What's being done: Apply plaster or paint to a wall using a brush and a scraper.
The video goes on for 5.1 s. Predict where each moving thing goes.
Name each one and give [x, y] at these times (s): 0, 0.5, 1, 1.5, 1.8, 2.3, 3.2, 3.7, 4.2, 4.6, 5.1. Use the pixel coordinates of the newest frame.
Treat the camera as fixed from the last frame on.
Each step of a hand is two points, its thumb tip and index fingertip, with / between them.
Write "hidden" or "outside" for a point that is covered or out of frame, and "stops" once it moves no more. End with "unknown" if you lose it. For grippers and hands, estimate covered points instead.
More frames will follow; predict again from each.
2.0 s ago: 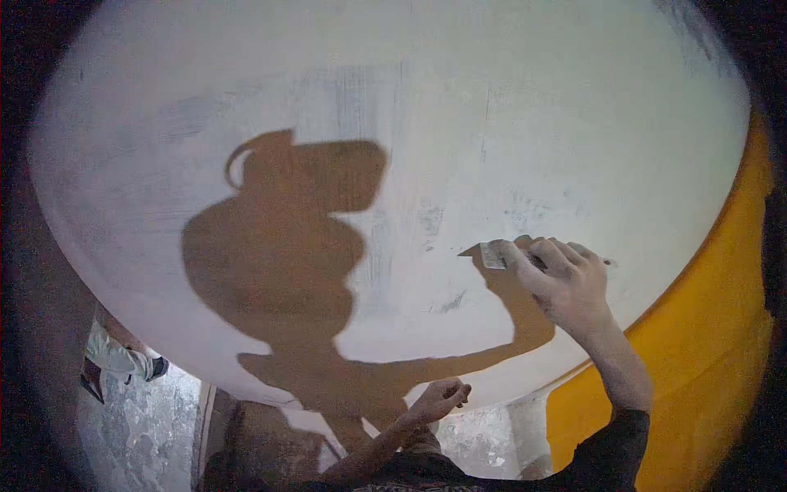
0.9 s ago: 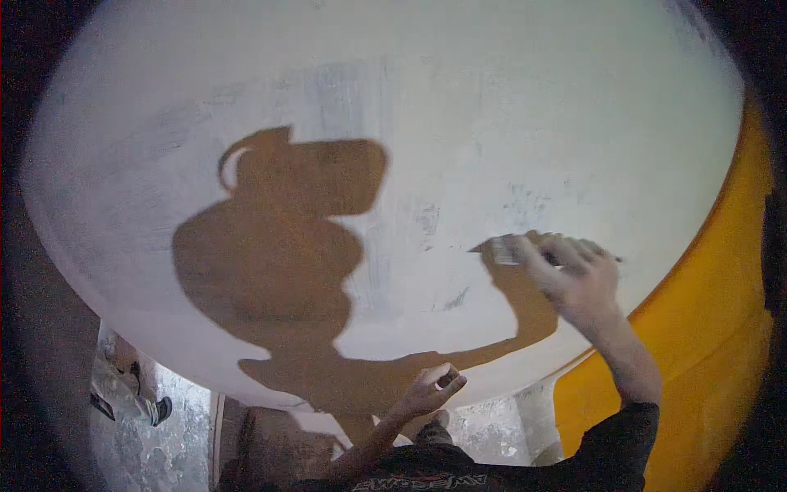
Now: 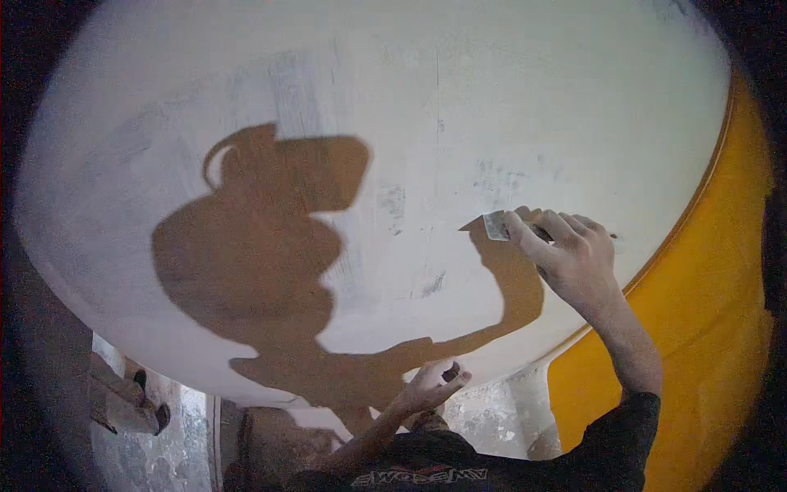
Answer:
metal putty scraper: [536, 230] [533, 232] [537, 235] [533, 245] [526, 254] [527, 255] [524, 265] [516, 281] [503, 293] [499, 299] [498, 292]
right hand: [529, 247]/[506, 217] [529, 245]/[506, 216] [540, 242]/[528, 219] [525, 251]/[525, 218] [523, 258]/[516, 225] [520, 261]/[516, 233] [516, 273]/[514, 247] [505, 276]/[507, 268] [493, 290]/[493, 292] [489, 298]/[490, 293] [489, 288]/[486, 293]

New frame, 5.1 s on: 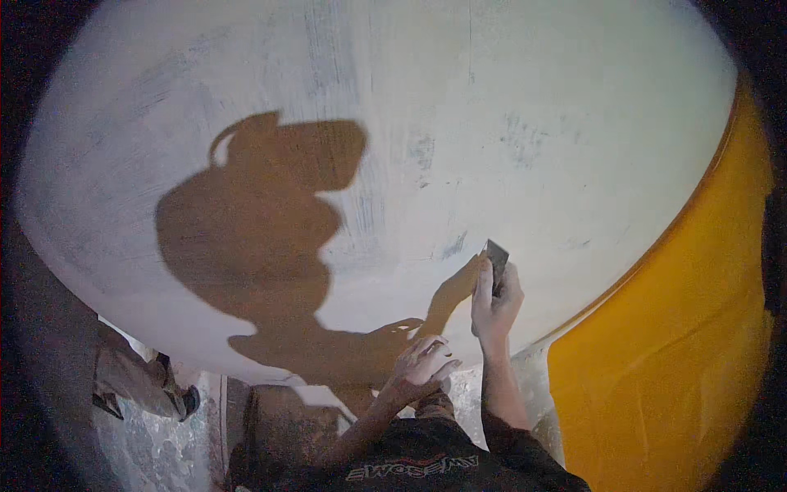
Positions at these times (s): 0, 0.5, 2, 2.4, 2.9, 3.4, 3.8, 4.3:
metal putty scraper: [497, 271] [492, 275] [525, 211] [501, 190] [438, 331] [428, 344] [444, 315] [493, 300]
left hand: [454, 362]/[444, 351] [454, 361]/[443, 347] [455, 367]/[446, 356] [449, 363]/[440, 353] [444, 377]/[443, 359] [429, 368]/[425, 351] [439, 356]/[431, 338] [479, 341]/[469, 315]
right hand: [487, 266]/[484, 272] [484, 268]/[482, 278] [528, 213]/[530, 196] [511, 203]/[488, 185] [423, 332]/[425, 325] [424, 351]/[423, 330] [448, 328]/[443, 313] [496, 317]/[485, 317]

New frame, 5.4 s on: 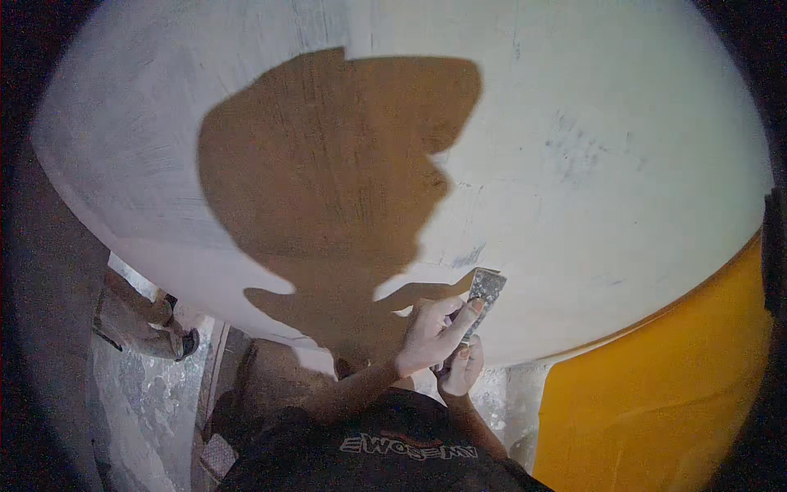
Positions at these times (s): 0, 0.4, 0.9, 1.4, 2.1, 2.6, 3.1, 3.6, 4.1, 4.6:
left hand: [475, 307]/[464, 326] [477, 303]/[465, 323] [477, 306]/[467, 330] [484, 294]/[469, 322] [476, 293]/[464, 318] [472, 288]/[460, 313] [471, 291]/[460, 318] [468, 292]/[460, 317] stops
right hand: [466, 350]/[453, 339] [464, 349]/[457, 336] [465, 348]/[458, 336] [473, 347]/[468, 329] [468, 336]/[461, 341] [463, 332]/[452, 333] stops

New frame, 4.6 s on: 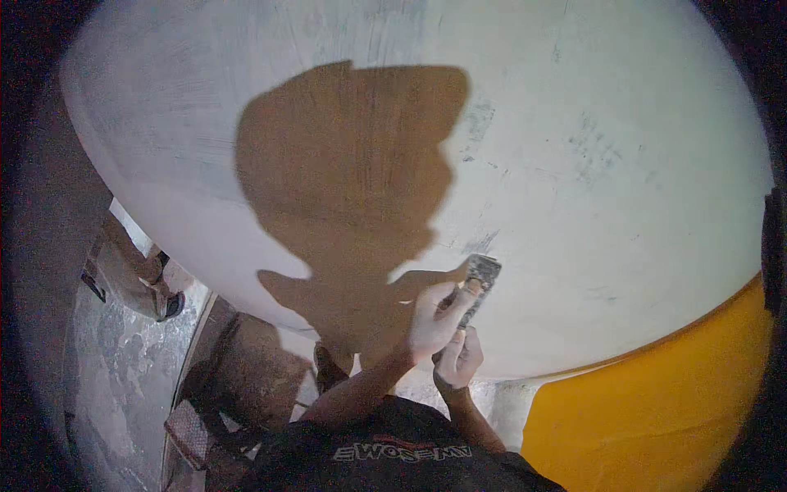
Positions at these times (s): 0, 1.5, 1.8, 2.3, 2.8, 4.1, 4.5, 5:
metal putty scraper: [469, 306] [485, 312] [463, 306] [488, 314] [492, 314] stops
left hand: [475, 288]/[459, 314] [492, 291]/[474, 312] [472, 286]/[459, 309] [491, 289]/[478, 309] [499, 291]/[488, 312] [499, 294]/[473, 321] [502, 295]/[480, 322] [499, 293]/[484, 315]
right hand: [463, 334]/[453, 338] [461, 332]/[453, 332] [456, 332]/[447, 336] [472, 335]/[462, 337] [469, 335]/[462, 336] [485, 336]/[467, 336] stops

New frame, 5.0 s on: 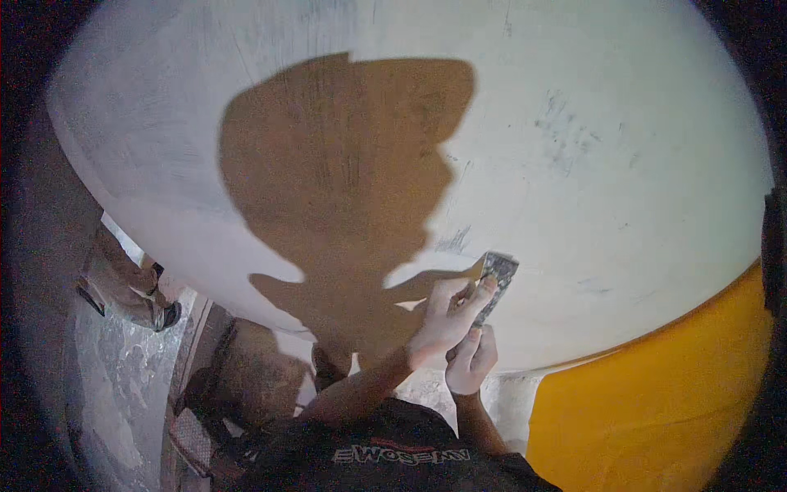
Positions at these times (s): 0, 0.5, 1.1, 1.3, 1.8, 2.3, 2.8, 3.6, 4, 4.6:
left hand: [487, 284]/[472, 307] [490, 291]/[476, 314] [487, 285]/[477, 307] [485, 284]/[474, 308] [489, 282]/[469, 312] [492, 282]/[471, 309] [496, 273]/[486, 299] [481, 284]/[463, 311] [486, 275]/[472, 308] [491, 285]/[471, 318]

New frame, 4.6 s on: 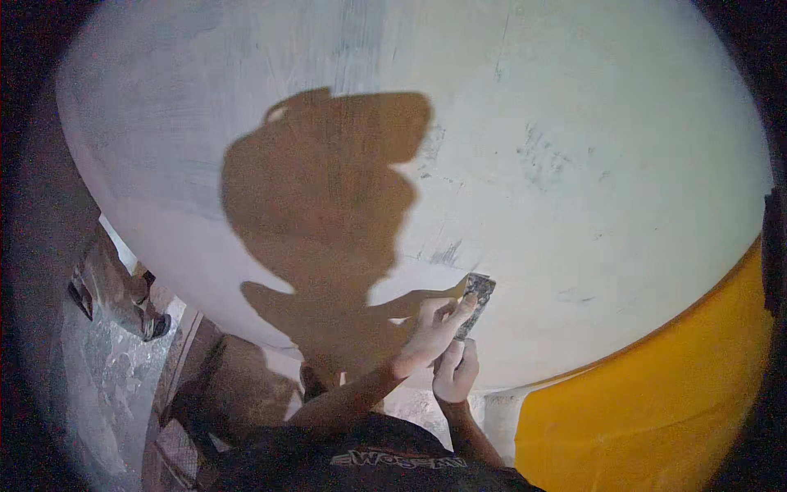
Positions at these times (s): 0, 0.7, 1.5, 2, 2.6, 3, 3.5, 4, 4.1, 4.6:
metal putty scraper: [466, 322] [465, 319] [476, 306] [463, 314] [480, 308] [458, 312] [459, 317] [468, 321] [460, 321] [440, 311]
left hand: [476, 292]/[459, 324] [470, 286]/[465, 306] [483, 282]/[476, 303] [466, 291]/[464, 308] [473, 288]/[469, 303] [459, 286]/[452, 311] [464, 292]/[451, 319] [452, 323]/[441, 323] [443, 340]/[443, 326] [423, 337]/[437, 332]
right hand: [456, 340]/[451, 342] [460, 335]/[451, 342] [466, 328]/[458, 336] [451, 338]/[448, 336] [462, 338]/[453, 345] [447, 332]/[443, 336] [444, 338]/[443, 340] [470, 340]/[446, 342] [458, 333]/[442, 331] [454, 293]/[436, 292]

